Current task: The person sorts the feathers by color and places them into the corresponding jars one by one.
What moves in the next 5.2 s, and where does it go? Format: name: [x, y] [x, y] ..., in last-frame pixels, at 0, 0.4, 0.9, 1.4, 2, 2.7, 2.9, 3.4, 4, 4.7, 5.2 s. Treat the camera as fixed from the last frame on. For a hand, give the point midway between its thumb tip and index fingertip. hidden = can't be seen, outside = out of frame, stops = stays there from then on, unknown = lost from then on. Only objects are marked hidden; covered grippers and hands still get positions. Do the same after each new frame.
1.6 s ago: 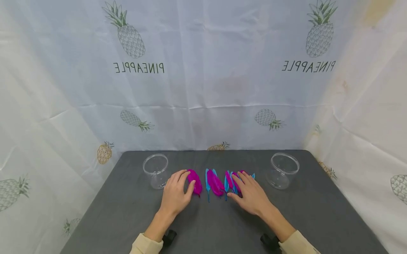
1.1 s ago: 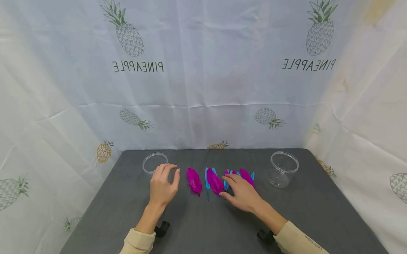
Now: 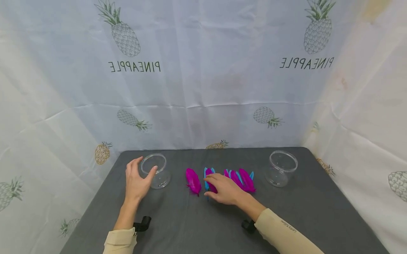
clear plastic jar: [155, 171] [155, 171] [155, 171] [155, 171] [156, 171] [160, 173] [161, 174] [165, 176] [168, 178] [170, 180] [173, 180]
broad magenta feather: [193, 181] [193, 181] [193, 181] [193, 181] [193, 181] [193, 183] [192, 182] [192, 181] [195, 179] [199, 172] [199, 169]
left hand: [147, 164] [146, 165] [147, 165] [148, 164] [150, 165] [154, 167] [155, 168] [159, 170] [162, 172] [166, 174] [168, 174]
right hand: [205, 189] [203, 190] [198, 192] [195, 193] [194, 195] [193, 197] [193, 194] [195, 185] [199, 177] [206, 169] [207, 163]

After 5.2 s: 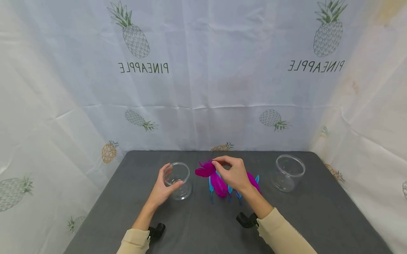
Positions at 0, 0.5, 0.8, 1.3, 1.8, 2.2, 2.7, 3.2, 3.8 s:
clear plastic jar: [178, 181] [182, 182] [185, 183] [187, 185] stops
broad magenta feather: [205, 170] [203, 166] [201, 164] [198, 165] [194, 171] [191, 176] [189, 179] [188, 183] [193, 191]
left hand: [173, 175] [178, 176] [181, 177] [184, 178] stops
right hand: [212, 165] [211, 159] [209, 156] [203, 157] [196, 164] [191, 169] [187, 175] stops

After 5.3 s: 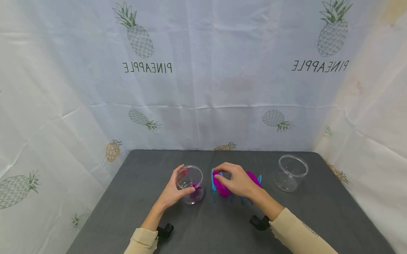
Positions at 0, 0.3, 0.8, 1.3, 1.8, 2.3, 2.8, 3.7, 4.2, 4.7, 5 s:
rounded magenta feather: [220, 185] [220, 185] [220, 185] [220, 185] [220, 185] [220, 185] [220, 185] [219, 179] [219, 176] [219, 174] [219, 172]
right hand: [214, 176] [219, 178] [222, 183] [223, 191] [222, 195] [222, 195] [220, 195] [218, 187] [219, 179] [219, 174] [219, 172]

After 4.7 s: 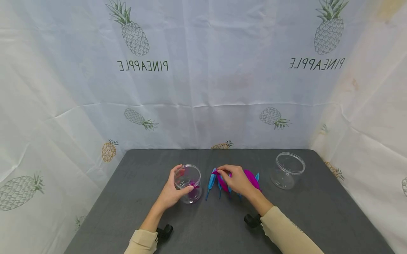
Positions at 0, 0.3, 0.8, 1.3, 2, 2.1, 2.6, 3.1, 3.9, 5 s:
rounded magenta feather: [217, 173] [217, 171] [215, 168] [211, 165] [205, 161] [204, 161] [198, 163] [194, 166] [192, 174] [193, 182]
right hand: [217, 173] [217, 171] [216, 166] [213, 162] [208, 158] [206, 158] [199, 160] [194, 165] [190, 173] [187, 176]

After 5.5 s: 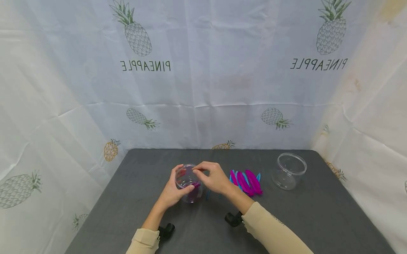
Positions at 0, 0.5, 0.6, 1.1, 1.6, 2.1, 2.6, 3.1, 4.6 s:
right hand: [192, 174] [197, 174] [198, 174] [206, 177] [215, 175] [223, 177] [227, 180] [234, 183] [235, 192]

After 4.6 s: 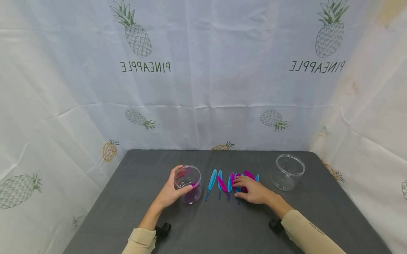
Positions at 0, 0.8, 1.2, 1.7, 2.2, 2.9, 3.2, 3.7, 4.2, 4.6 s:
slender magenta feather: [240, 182] [240, 183] [237, 178] [231, 177] [227, 175] [221, 172] [217, 170] [208, 167] [204, 167] [200, 167]
right hand: [234, 193] [231, 187] [231, 181] [229, 174] [227, 170] [222, 165] [219, 164] [211, 162] [205, 163] [200, 163]

